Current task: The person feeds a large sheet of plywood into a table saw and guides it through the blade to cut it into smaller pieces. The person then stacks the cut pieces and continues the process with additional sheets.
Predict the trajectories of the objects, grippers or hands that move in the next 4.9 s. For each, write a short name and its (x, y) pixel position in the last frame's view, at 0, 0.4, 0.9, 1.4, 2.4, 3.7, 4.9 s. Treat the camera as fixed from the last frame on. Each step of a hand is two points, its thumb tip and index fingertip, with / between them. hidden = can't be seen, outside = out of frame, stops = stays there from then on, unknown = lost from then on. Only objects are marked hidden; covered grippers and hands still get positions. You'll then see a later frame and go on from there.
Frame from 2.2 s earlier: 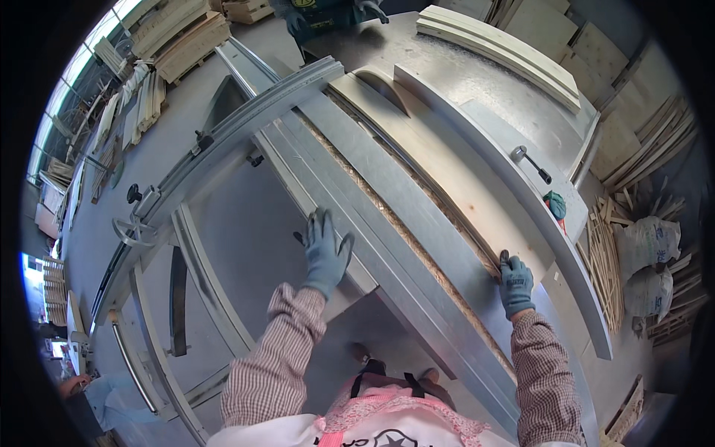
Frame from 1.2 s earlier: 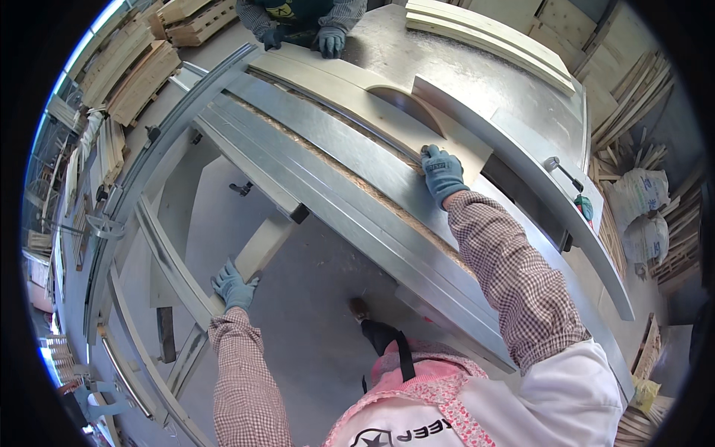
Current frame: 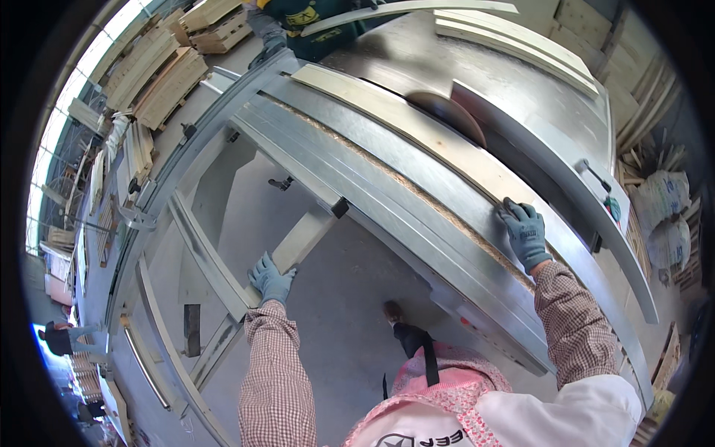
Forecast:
narrow plywood board: (419, 125) (411, 125) (396, 102) (441, 111) (462, 92) (373, 58) (352, 63)
metal sliding saw table with outrigger frame: (304, 156) (310, 159) (302, 170) (296, 176) (293, 180) (293, 180) (312, 176)
left hand: (294, 270)/(264, 251) (297, 272)/(265, 251) (301, 280)/(270, 256) (300, 282)/(267, 259) (469, 135)/(437, 118) (417, 105)/(390, 91) (283, 289)/(270, 278)
right hand: (510, 225)/(501, 212) (506, 214)/(532, 178) (521, 219)/(540, 185) (570, 229)/(570, 226) (569, 213)/(573, 221) (465, 118)/(478, 134) (439, 107)/(456, 122)

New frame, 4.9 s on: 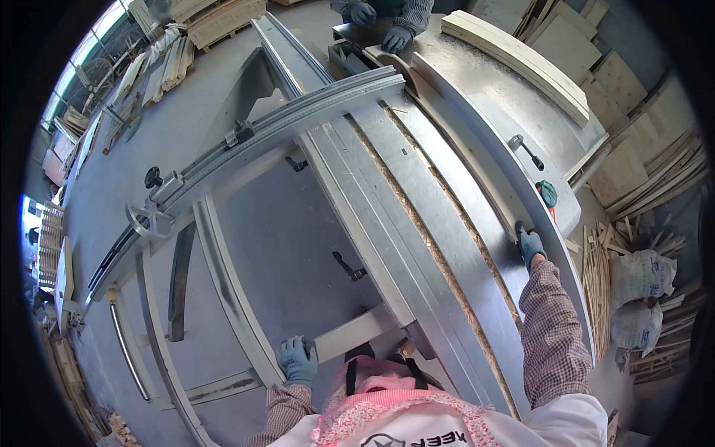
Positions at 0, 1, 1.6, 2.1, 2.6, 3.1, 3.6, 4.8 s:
narrow plywood board: (475, 151) (440, 114) (431, 112) (431, 112) (431, 112) hidden hidden hidden
metal sliding saw table with outrigger frame: (366, 229) (367, 224) (360, 220) (346, 314) outside stops
left hand: (313, 354)/(302, 339) (313, 352)/(303, 340) (318, 341)/(309, 332) (318, 360)/(308, 345) outside outside outside outside
right hand: (518, 221)/(523, 237) (497, 183)/(508, 193) (482, 323)/(487, 319) (436, 380)/(438, 374) (401, 420)/(402, 412) outside outside outside

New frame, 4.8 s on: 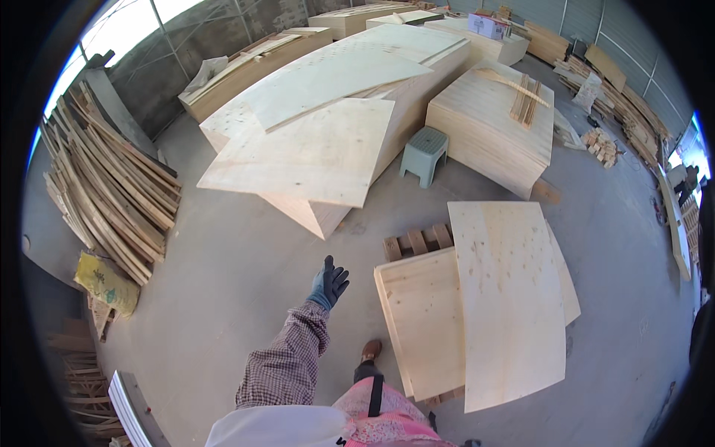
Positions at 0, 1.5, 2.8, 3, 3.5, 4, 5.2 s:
large plywood sheet: (307, 151) (326, 222) outside outside outside outside (410, 292)
left hand: (328, 257)/(333, 266) (234, 253)/(253, 248) outside outside (556, 429)/(542, 427) (577, 348)/(566, 343) (433, 270)/(433, 254)
right hand: (461, 446)/(462, 443) (413, 230)/(405, 239) outside outside outside unknown

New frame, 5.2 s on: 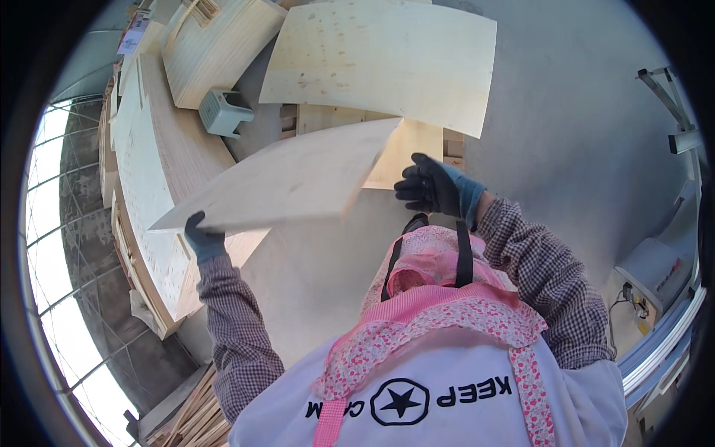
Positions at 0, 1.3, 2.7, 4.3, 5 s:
large plywood sheet: (296, 179) (289, 147) outside (409, 85) (563, 217)
left hand: (200, 210)/(200, 200) (173, 164)/(179, 159) (423, 139)/(409, 104) (298, 130)/(304, 128) (436, 123)/(443, 137)
right hand: (417, 154)/(405, 176) (391, 166)/(383, 157) (410, 176)/(426, 112) (530, 144)/(535, 164) (611, 310)/(603, 322)

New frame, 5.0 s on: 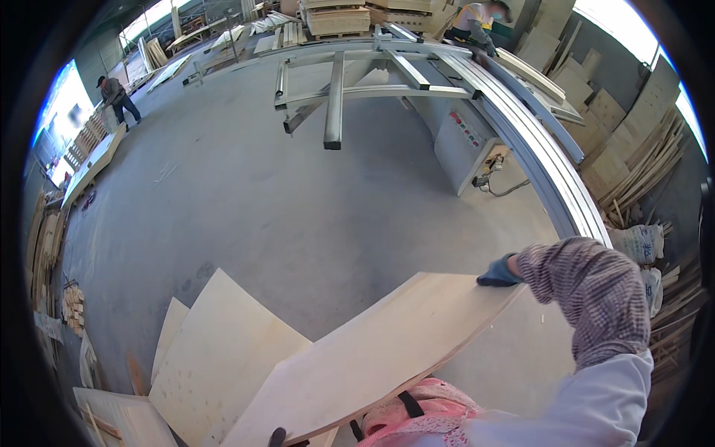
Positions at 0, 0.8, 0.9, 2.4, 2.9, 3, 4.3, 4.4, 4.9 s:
large plywood sheet: (369, 358) (520, 178) (515, 181) (508, 123) (505, 122) (502, 121) (479, 91) (478, 89) (477, 85)
metal sliding saw table with outrigger frame: (447, 69) (447, 69) (447, 69) (447, 69) (447, 69) (447, 69) (394, 81) stops
left hand: (277, 430)/(288, 430) (480, 189)/(483, 190) (457, 178)/(461, 180) (493, 150)/(493, 156) (488, 155)/(486, 161) (487, 154)/(484, 160) (450, 111)/(445, 118) (449, 107)/(443, 114) (452, 102)/(450, 108)
right hand: (474, 283)/(489, 280) (596, 311)/(586, 321) (579, 304)/(568, 313) (523, 183)/(517, 189) (538, 185)/(535, 165) (537, 182)/(532, 163) (505, 133)/(498, 116) (502, 129)/(495, 113) (499, 126)/(493, 110)

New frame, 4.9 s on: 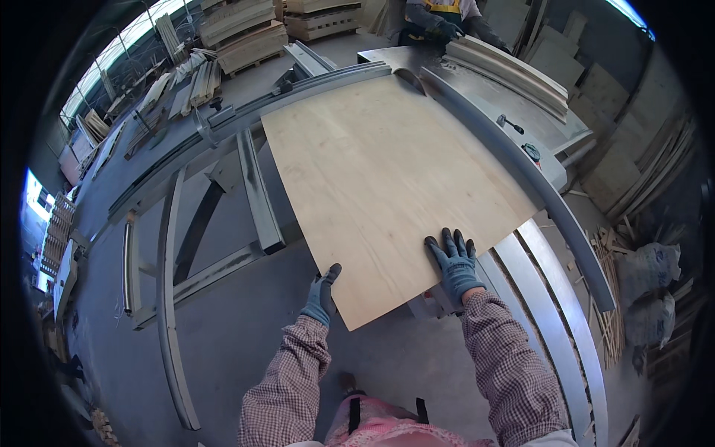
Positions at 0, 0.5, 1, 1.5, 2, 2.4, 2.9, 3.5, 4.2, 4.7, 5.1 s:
large plywood sheet: (391, 184) (382, 173) (382, 155) (378, 156) (377, 148) (365, 146) (353, 158) (366, 176) (426, 253) (444, 307) (470, 310)
metal sliding saw table with outrigger frame: (257, 188) (259, 180) (257, 171) (249, 169) (251, 162) (250, 157) (252, 144) (249, 156) (270, 220) (285, 289) (310, 314)
left hand: (336, 268)/(339, 266) (351, 278)/(352, 280) (342, 261)/(339, 264) (328, 256)/(329, 258) (321, 242)/(325, 245) (322, 233)/(325, 240) (330, 258)/(328, 265) (344, 294)/(343, 298) (368, 375)/(358, 358) (383, 400)/(343, 386) (401, 378)/(367, 366)
right hand: (444, 271)/(430, 239) (449, 262)/(428, 229) (436, 241)/(415, 216) (417, 228)/(401, 210) (411, 217)/(395, 196) (408, 210)/(394, 192) (417, 228)/(399, 206) (435, 263)/(414, 235) (464, 381)/(457, 379) (487, 445)/(488, 438) (498, 434)/(494, 427)

